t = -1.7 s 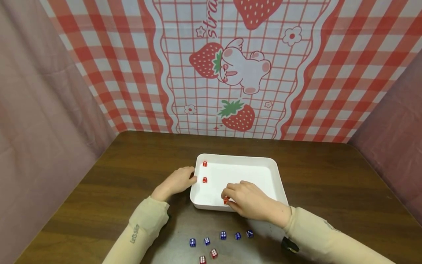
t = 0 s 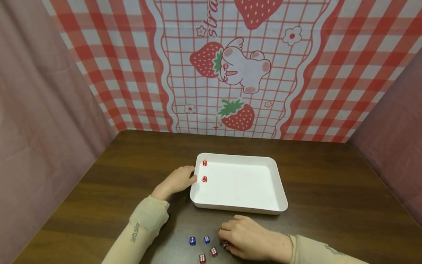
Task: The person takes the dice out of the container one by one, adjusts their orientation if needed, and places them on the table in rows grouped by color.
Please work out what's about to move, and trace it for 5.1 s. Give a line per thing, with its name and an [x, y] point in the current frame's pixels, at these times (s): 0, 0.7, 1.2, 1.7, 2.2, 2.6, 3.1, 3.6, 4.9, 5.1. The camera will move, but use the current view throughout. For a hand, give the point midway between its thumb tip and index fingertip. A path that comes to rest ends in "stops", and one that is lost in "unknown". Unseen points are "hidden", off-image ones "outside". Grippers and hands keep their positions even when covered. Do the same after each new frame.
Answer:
right hand: [228, 243] [227, 244] [225, 224] [224, 205] [222, 187] [220, 180] [217, 174] [214, 168] [210, 164] [211, 164]

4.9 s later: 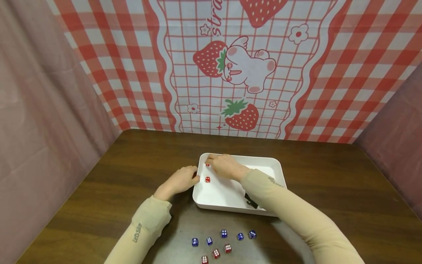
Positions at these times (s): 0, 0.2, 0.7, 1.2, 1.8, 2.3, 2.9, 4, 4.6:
red translucent die: [208, 164] [209, 165] [211, 167] [213, 168] [217, 170] [221, 173] [229, 175] [233, 195] [233, 208]
right hand: [213, 164] [214, 165] [217, 168] [219, 170] [221, 169] [222, 172] [230, 175] [235, 196] [235, 209]

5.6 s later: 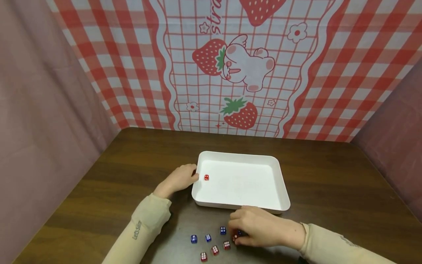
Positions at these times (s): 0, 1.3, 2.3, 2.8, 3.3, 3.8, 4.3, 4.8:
right hand: [238, 239] [235, 236] [227, 192] [221, 182] [215, 177] [211, 177] [210, 174] [209, 173]

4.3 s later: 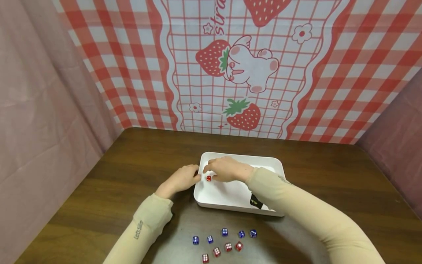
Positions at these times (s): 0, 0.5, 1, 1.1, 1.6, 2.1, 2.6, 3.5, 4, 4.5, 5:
red translucent die: [209, 178] [209, 178] [208, 178] [209, 178] [211, 178] [216, 178] [222, 179] [233, 186] [239, 191] [248, 200] [248, 210]
right hand: [213, 175] [211, 174] [214, 176] [214, 177] [217, 178] [219, 178] [225, 181] [235, 187] [242, 191] [250, 200] [251, 210]

